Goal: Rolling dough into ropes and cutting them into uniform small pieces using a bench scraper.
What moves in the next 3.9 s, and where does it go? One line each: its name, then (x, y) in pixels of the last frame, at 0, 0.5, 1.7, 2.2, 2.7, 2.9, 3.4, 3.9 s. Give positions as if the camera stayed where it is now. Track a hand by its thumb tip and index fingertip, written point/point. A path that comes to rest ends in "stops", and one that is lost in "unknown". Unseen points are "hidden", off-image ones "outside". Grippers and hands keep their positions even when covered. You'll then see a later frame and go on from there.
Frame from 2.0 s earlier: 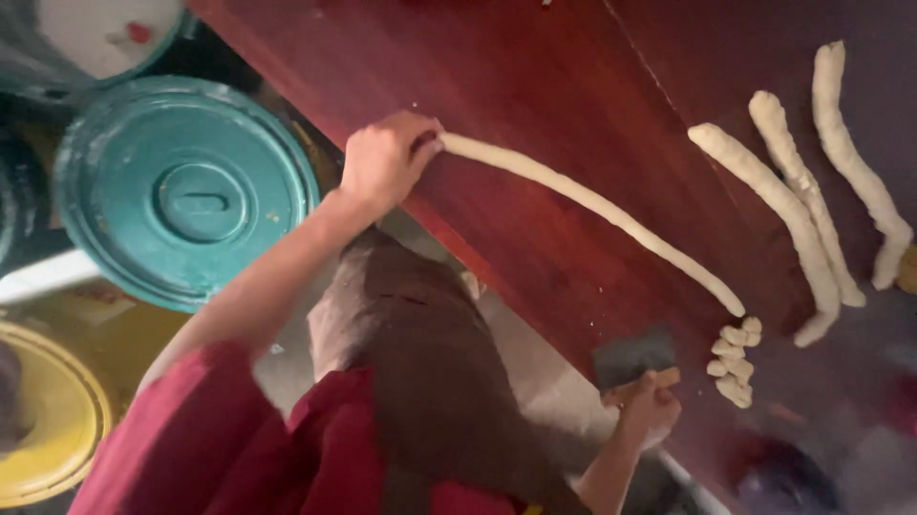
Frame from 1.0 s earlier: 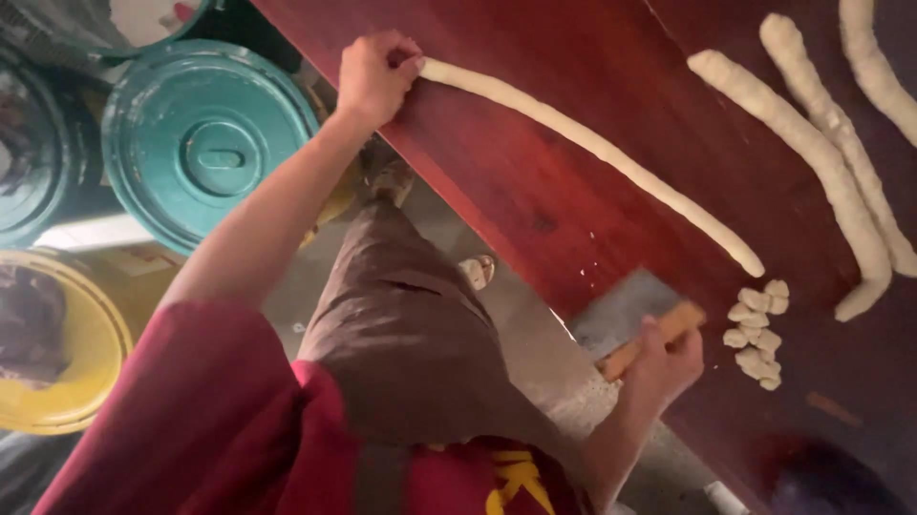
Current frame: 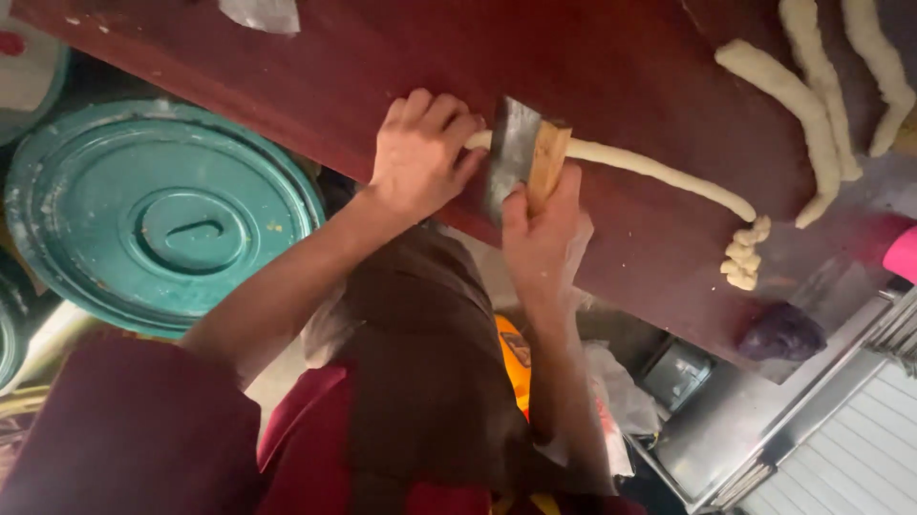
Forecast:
bench scraper with wooden handle: (526, 160) (522, 143) (598, 50) (564, 144) (645, 160) (580, 257) (617, 262) (630, 246)
thin dough rope: (619, 157) (617, 149) (651, 161) (641, 157) (647, 170) stops
small dough piece: hidden hidden hidden hidden (472, 96) (458, 119) (478, 145) (455, 163)
left hand: (480, 148)/(480, 122) (475, 142)/(475, 113) (494, 135)/(504, 106) (519, 143)/(520, 116) (470, 115)/(481, 85) (446, 120)/(472, 94) (486, 152)/(491, 122) (455, 167)/(456, 141)
right hand: (520, 185)/(544, 169) (511, 173)/(546, 141) (592, 78)/(644, 22) (562, 167)/(594, 142) (642, 182)/(669, 154) (585, 273)/(599, 266) (627, 273)/(640, 262) (665, 250)/(691, 241)

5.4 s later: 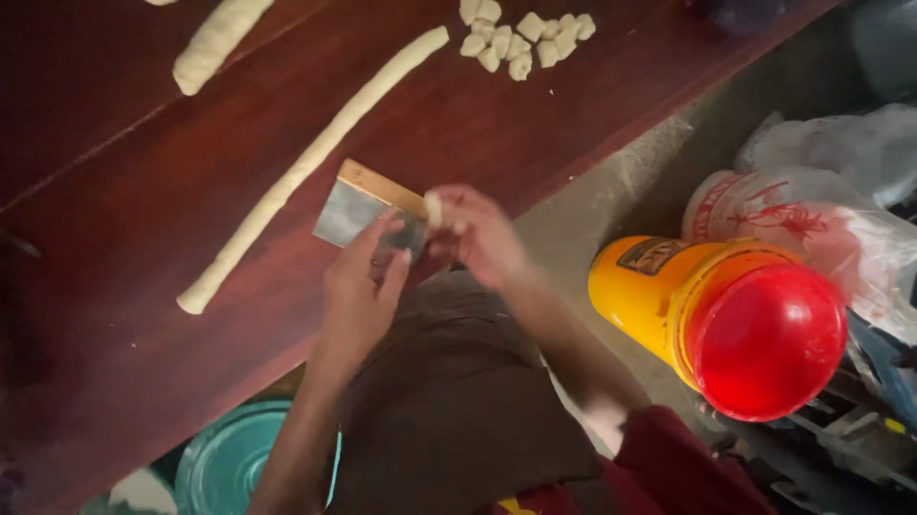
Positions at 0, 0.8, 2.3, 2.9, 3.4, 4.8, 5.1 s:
bench scraper with wooden handle: (372, 212) (372, 212) (372, 212) (372, 212) (358, 229) (333, 195) (333, 195)
thin dough rope: (305, 164) (305, 164) (305, 164) (305, 164) (312, 170) (326, 144) (320, 165)
small dough piece: (433, 210) (493, 130) hidden hidden hidden hidden hidden
left hand: (404, 256)/(390, 209) (245, 273)/(245, 252) (509, 42)/outside (251, 317)/(242, 301) (176, 313)/(150, 292) (216, 241)/(164, 202) (283, 247)/(225, 216)
right hand: (448, 204)/(434, 199) (502, 121)/(516, 110) (535, 103)/(556, 82) (501, 127)/(504, 99) (395, 231)/(416, 204) (265, 234)/(227, 163) (359, 188)/(333, 120)

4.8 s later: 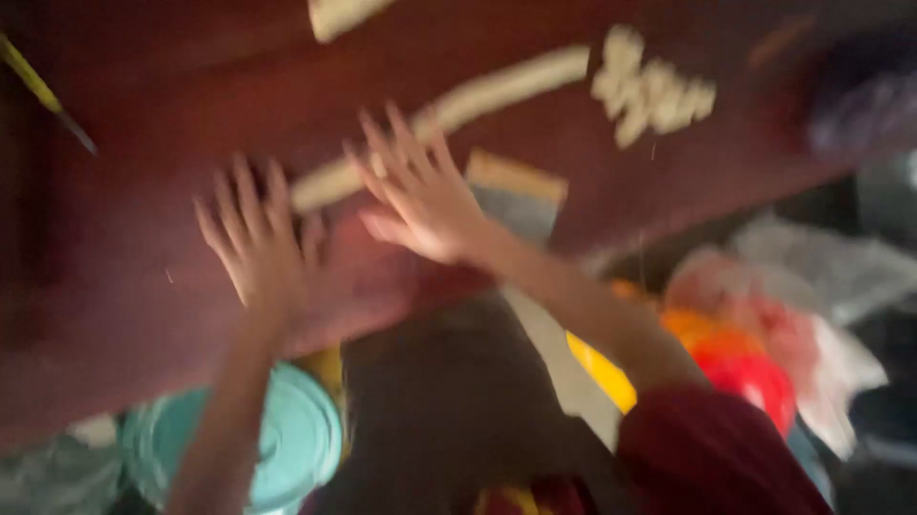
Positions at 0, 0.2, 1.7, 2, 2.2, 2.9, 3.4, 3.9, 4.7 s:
bench scraper with wooden handle: (513, 197) (513, 197) (234, 428) (210, 357) (287, 243) (33, 274) outside (69, 241) (103, 178)
thin dough rope: (430, 126) (412, 144) hidden hidden (231, 230) (377, 154) (387, 131) (391, 138) (418, 131)
left hand: (316, 200)/(271, 147) (372, 219)/(326, 176) unknown
right hand: (369, 205)/(359, 128) (465, 181)/(463, 110) (252, 419)/(222, 411) (242, 345)/(234, 313) (364, 229)/(371, 231) (231, 271)/(237, 254) (187, 185)/(174, 149) (255, 241)/(250, 212) (279, 198)/(280, 149)

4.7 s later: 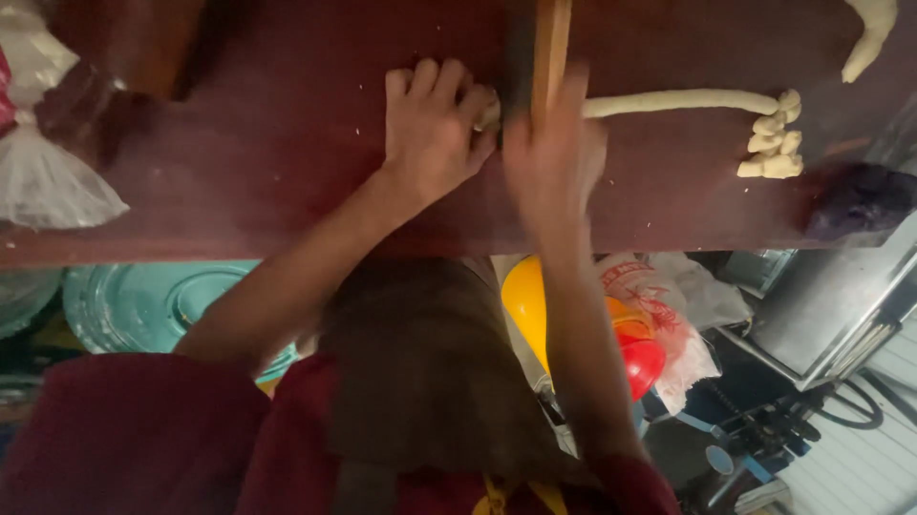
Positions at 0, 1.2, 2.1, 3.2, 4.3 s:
bench scraper with wooden handle: (537, 64) (600, 106) (606, 85) (687, 86) (743, 83)
thin dough rope: (638, 102) (665, 107) (676, 100) (721, 102) (647, 118)
left hand: (485, 129)/(487, 103) (530, 135)/(537, 91) (550, 116)/(552, 85) (575, 130)/(588, 83) (599, 115)/(617, 83)
right hand: (528, 119)/(573, 75) (587, 139)/(626, 104) (595, 111)/(639, 74) (658, 124)/(701, 98) (703, 95)/(760, 54)

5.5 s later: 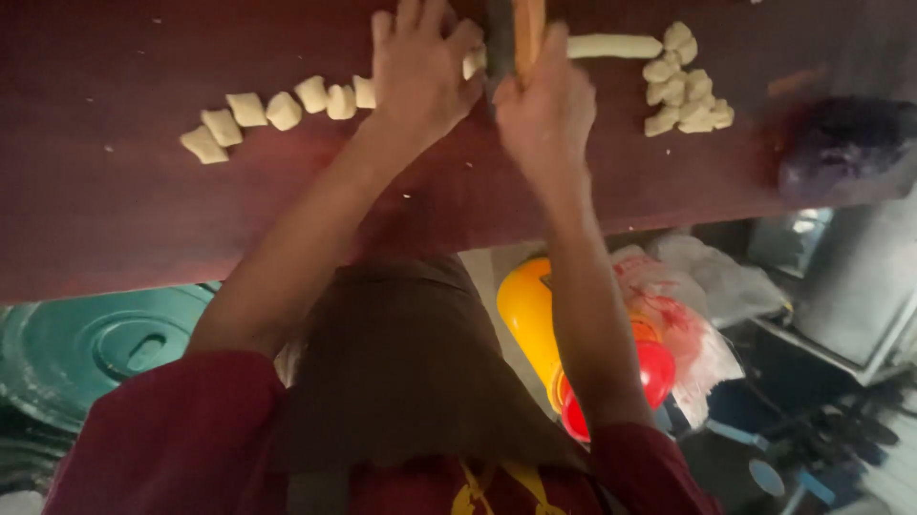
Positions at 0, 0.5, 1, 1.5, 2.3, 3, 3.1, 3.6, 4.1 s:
bench scraper with wooden handle: (516, 36) (513, 179) (517, 199) stops
thin dough rope: (590, 46) (564, 61) stops
pair of dough pieces: (474, 61) (432, 67) (413, 89) (502, 154) (715, 126) hidden hidden hidden hidden
handful of dough pieces: hidden (352, 93) (333, 110) (370, 110) (724, 79) hidden hidden hidden hidden
handful of dough pieces: (222, 127) (222, 127) (222, 127) (222, 127) (222, 127) (222, 127) (215, 142) (225, 148) (650, 166)
pair of dough pieces: (298, 103) (298, 103) (298, 103) (298, 103) (298, 103) (298, 103) (294, 119) (343, 171) (647, 164)
left hand: (473, 77)/(473, 40) (222, 61)/(211, 30) (351, 46)/(358, 41) (351, 135)/(375, 100) (721, 83)/(738, 68) (199, 177)/(158, 134) (208, 169)/(172, 132) (252, 157)/(246, 123) (668, 163)/(673, 138)
right hand: (515, 75)/(549, 26) (542, 173)/(561, 161) (426, 96)/(424, 75) (527, 152)/(493, 123) (769, 126)/(749, 97) (321, 135)/(303, 87) (313, 131)/(299, 94) (349, 178)/(346, 157) (654, 188)/(657, 165)

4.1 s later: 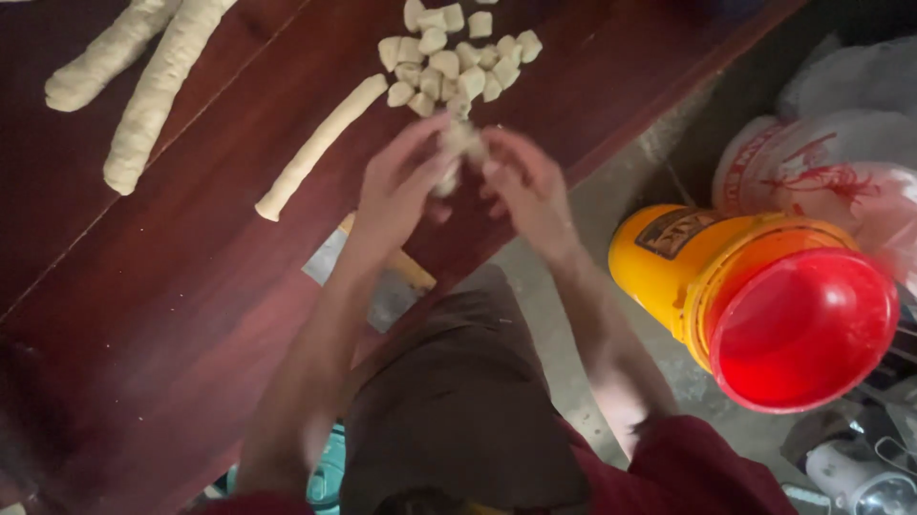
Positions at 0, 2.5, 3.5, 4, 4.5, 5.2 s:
bench scraper with wooden handle: (372, 278) (372, 278) (372, 278) (372, 278) (400, 261) (298, 289)
small lump of dough: hidden hidden (389, 239) (344, 278) (293, 286) (296, 289)
right hand: (489, 166)/(485, 136) (446, 438)/(453, 424) (400, 235)/(395, 232) (380, 276)/(371, 259) (418, 255)/(433, 220) (330, 304)/(310, 288)

